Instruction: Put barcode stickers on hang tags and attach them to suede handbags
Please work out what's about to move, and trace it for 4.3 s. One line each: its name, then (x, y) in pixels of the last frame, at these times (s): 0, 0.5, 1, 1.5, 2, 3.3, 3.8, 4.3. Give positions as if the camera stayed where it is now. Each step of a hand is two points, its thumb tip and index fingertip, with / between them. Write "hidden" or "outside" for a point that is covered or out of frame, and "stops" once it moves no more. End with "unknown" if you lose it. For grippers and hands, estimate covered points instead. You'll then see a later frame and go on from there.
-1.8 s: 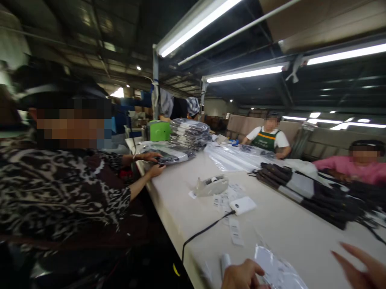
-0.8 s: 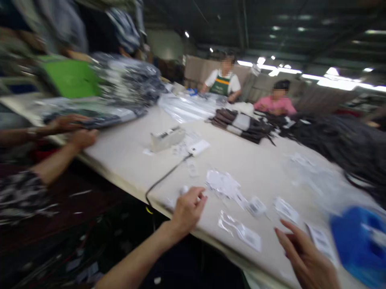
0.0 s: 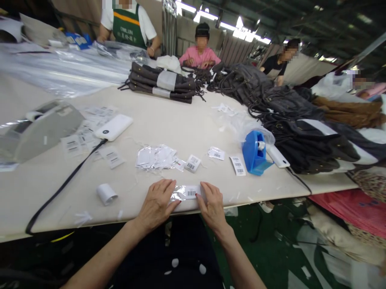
white hang tag in clear sleeve: (188, 193) (187, 192) (181, 194) (177, 198) (172, 199) (185, 200) (183, 195) (195, 193)
left hand: (178, 200)/(177, 184) (181, 199)/(179, 186) (182, 198)/(178, 187) (176, 197)/(173, 178) (171, 197)/(166, 193) (153, 186)/(151, 190) (140, 177)/(140, 183) (151, 180)/(152, 183)
right hand: (200, 196)/(200, 184) (197, 194)/(197, 185) (190, 195)/(188, 187) (189, 197)/(189, 191) (184, 199)/(186, 193) (189, 200)/(192, 194) (189, 194)/(192, 187) (205, 190)/(205, 186)

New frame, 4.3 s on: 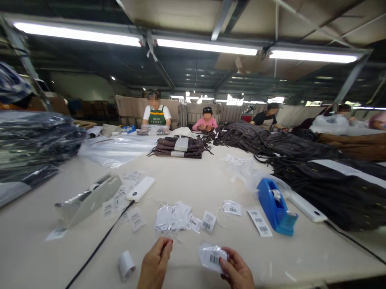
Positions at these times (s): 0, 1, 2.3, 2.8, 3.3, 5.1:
white hang tag in clear sleeve: (213, 258) (232, 205) (232, 195) stops
white hang tag in clear sleeve: hidden hidden hidden hidden (165, 213) (151, 195)
left hand: (170, 242)/(170, 246) (175, 264)/(175, 251) (170, 264)/(176, 256) (170, 264)/(174, 260) (157, 254)/(160, 247) (158, 184)/(157, 186)
right hand: (223, 255)/(224, 249) (241, 205)/(241, 203) (156, 221)/(163, 215) (154, 222)/(165, 213) (161, 219)/(168, 222) unknown

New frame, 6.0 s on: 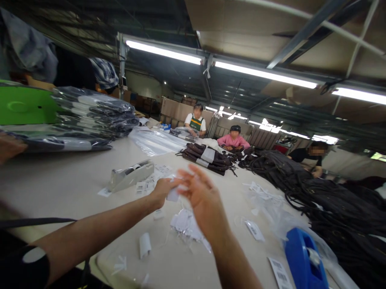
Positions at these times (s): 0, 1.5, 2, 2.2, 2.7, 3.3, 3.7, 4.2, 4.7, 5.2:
strip of barcode stickers: (224, 244) (224, 244) (224, 244) (224, 244) (224, 244) (224, 244) (224, 244) (226, 243) (224, 269) outside
right hand: (194, 182)/(185, 175) (226, 270)/(223, 261) (219, 275)/(217, 280) (215, 277)/(213, 281) (226, 275)/(221, 281) (228, 277)/(225, 285) (228, 277)/(227, 288) (229, 243)/(229, 247) (227, 279)/(227, 256) (226, 286)/(218, 281)

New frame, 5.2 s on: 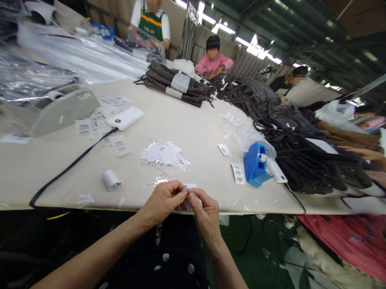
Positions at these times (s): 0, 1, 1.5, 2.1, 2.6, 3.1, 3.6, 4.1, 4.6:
strip of barcode stickers: (189, 197) (213, 202) (195, 158) stops
single barcode sticker: hidden hidden (202, 195) (195, 197) (199, 199) (203, 191) (197, 184) (195, 190) (197, 196)
left hand: (190, 194)/(187, 198) (208, 174)/(206, 174) (208, 192)/(200, 198) (200, 195)/(193, 201) (201, 195)/(197, 202) (198, 190)/(202, 193) (193, 186)/(195, 188) (192, 188)/(194, 191) (191, 194)/(195, 196)
right hand: (191, 196)/(185, 193) (223, 208)/(231, 194) (218, 195)/(215, 191) (226, 203)/(225, 209) (228, 214)/(223, 221) (205, 202)/(204, 201) (206, 206)/(205, 210) (234, 207)/(233, 214) (213, 212)/(212, 211)

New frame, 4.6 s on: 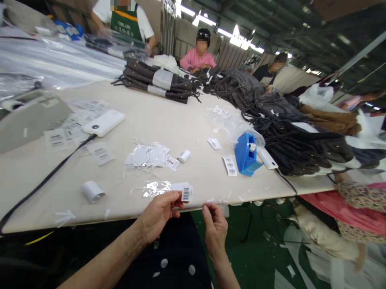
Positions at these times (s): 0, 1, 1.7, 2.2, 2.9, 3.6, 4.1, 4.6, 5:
single barcode sticker: (186, 193) (184, 190) (185, 186) (180, 188) stops
left hand: (180, 193)/(185, 194) (170, 190)/(187, 193) (169, 203)/(176, 198) (170, 198)/(177, 193) (168, 198)/(177, 193) stops
right hand: (206, 207)/(205, 206) (186, 200)/(185, 198) (191, 188)/(193, 193) (184, 185)/(187, 191) (181, 186)/(185, 191) (183, 186)/(185, 191) (185, 186)/(185, 189) (176, 198)/(174, 187) (176, 201)/(173, 188)

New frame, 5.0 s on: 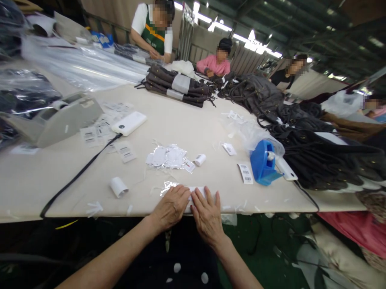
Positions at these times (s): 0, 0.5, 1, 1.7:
white hang tag in clear sleeve: (193, 193) (194, 193) (189, 192) (183, 192)
single barcode sticker: (196, 194) (197, 193) (193, 193) (184, 193)
left hand: (186, 200)/(192, 196) (182, 198)/(188, 184) (180, 198)/(181, 186) (178, 198)/(178, 187)
right hand: (193, 206)/(190, 193) (200, 201)/(201, 189) (195, 198)/(200, 188) (187, 198)/(191, 188)

